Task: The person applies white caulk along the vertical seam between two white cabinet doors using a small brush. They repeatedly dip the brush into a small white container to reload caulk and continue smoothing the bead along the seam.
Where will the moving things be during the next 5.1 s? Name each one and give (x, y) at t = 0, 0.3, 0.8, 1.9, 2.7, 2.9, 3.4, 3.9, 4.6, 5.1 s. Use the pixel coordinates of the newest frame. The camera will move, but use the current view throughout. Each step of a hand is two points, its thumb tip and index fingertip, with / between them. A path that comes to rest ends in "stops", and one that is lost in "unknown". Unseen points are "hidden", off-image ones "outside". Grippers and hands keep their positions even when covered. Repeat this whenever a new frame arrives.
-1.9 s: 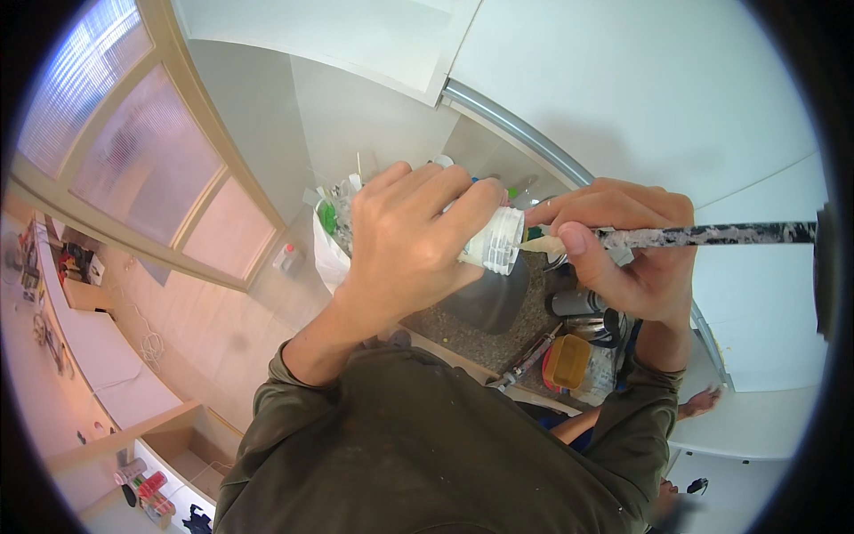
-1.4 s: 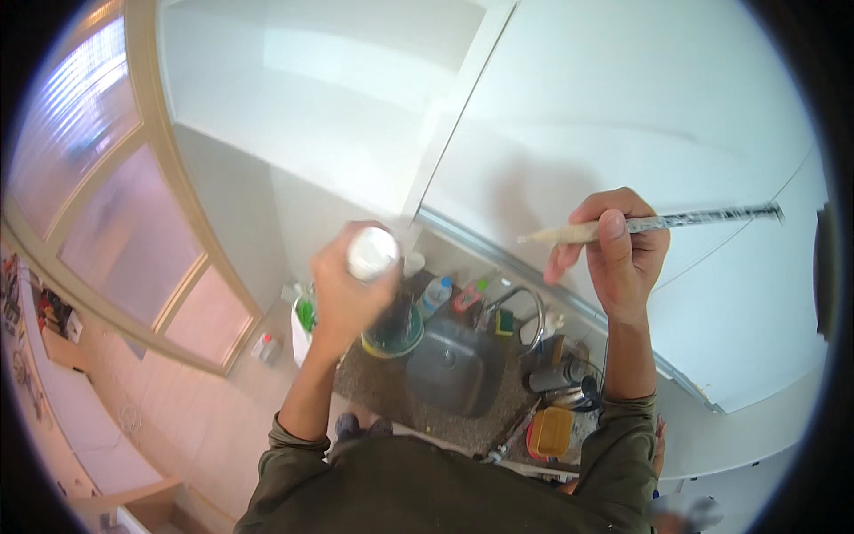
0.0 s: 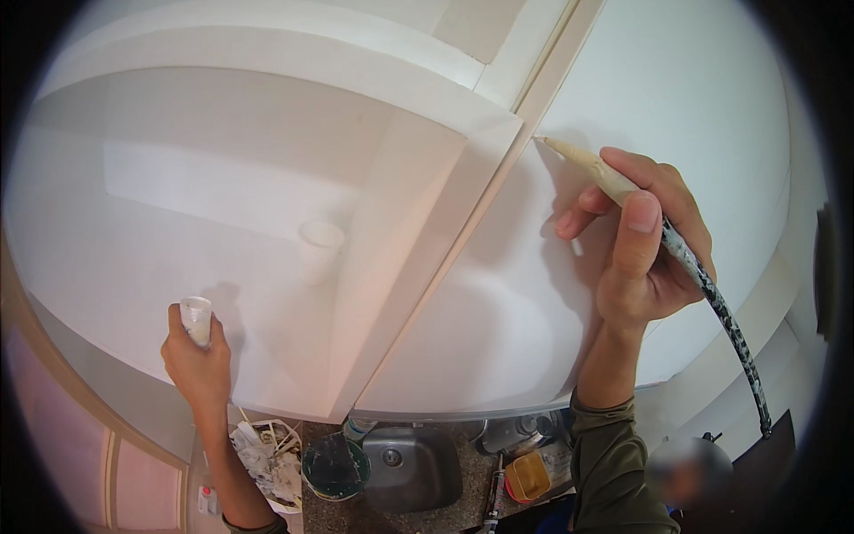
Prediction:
thin brush with paint-speckled black handle: (677, 246) (673, 243) (673, 243) (673, 249) (672, 259) (671, 260) (670, 264) (680, 250) (675, 256) (671, 264)
right hand: (644, 195)/(602, 148) (641, 191)/(598, 150) (623, 190)/(606, 158) (619, 188)/(599, 155) (610, 185)/(589, 161) (608, 187)/(589, 163) (604, 192)/(588, 166) (630, 184)/(600, 148) (619, 187)/(588, 161) (614, 198)/(586, 171)

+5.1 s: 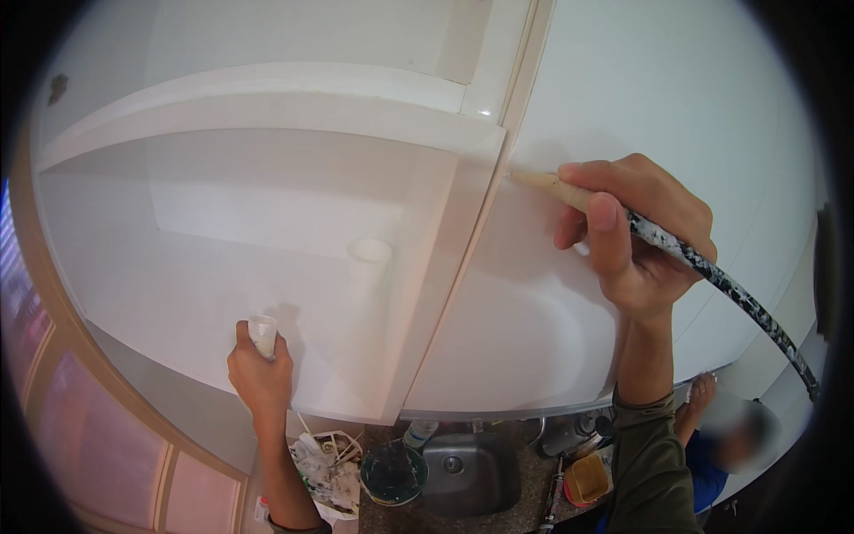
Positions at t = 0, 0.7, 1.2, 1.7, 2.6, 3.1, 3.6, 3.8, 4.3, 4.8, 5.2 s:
thin brush with paint-speckled black handle: (666, 242) (664, 246) (658, 250) (670, 221) (671, 218) (671, 221) (646, 259) (618, 267) (611, 277) (662, 314) (678, 242)
right hand: (597, 188)/(576, 168) (592, 193)/(572, 173) (584, 199)/(569, 180) (607, 173)/(583, 146) (603, 168)/(579, 145) (603, 168)/(580, 146) (595, 189)/(587, 132) (555, 200)/(551, 141) (546, 211)/(541, 166) (630, 266)/(601, 188) (615, 182)/(603, 153)

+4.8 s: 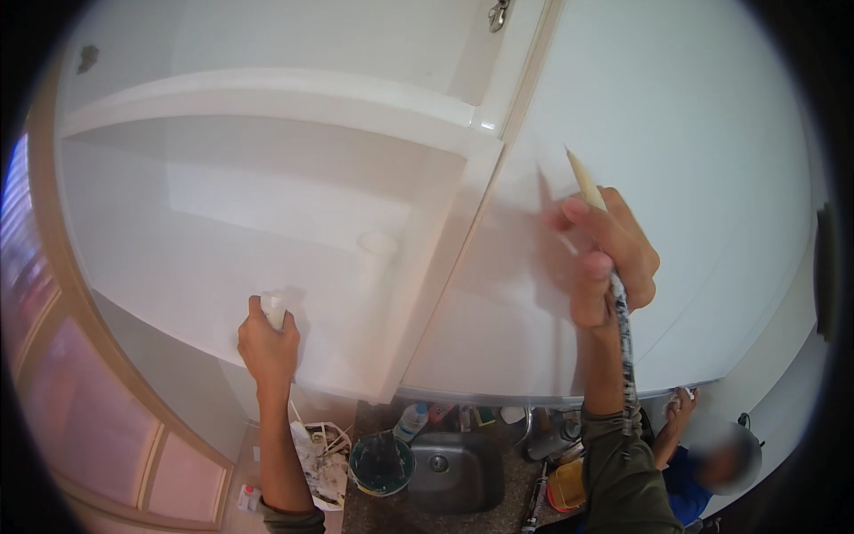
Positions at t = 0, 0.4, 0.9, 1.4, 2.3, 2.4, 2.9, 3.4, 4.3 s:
thin brush with paint-speckled black handle: (618, 287) (634, 232) (625, 212) (622, 214) (622, 212) (620, 216) (625, 217) (635, 213) (626, 217)
right hand: (588, 246)/(569, 189) (582, 185)/(573, 162) (570, 171)/(566, 153) (561, 176)/(561, 156) (563, 171)/(560, 153) (566, 173)/(558, 157) (572, 169)/(560, 156) (589, 158)/(563, 152) (574, 158)/(553, 160)

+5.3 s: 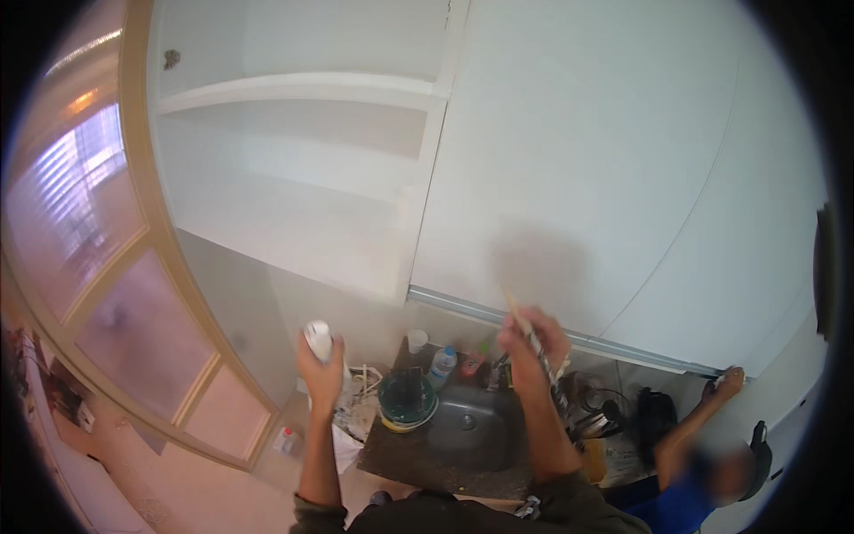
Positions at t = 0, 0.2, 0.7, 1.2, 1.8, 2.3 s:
small white caulk container: (319, 342) (333, 386) (397, 408) (453, 415) (460, 437) (465, 430)
thin brush with paint-speckled black handle: (536, 347) (538, 395) (565, 399) (614, 380) (603, 399) (588, 397)
left hand: (338, 325)/(324, 319) (351, 388)/(338, 378) (417, 414)/(407, 397) (467, 427)/(452, 389) (474, 447)/(463, 416) (485, 441)/(472, 403)
right hand: (512, 317)/(521, 297) (504, 375)/(516, 357) (529, 396)/(520, 388) (571, 383)/(562, 371) (536, 421)/(541, 411) (527, 407)/(534, 396)

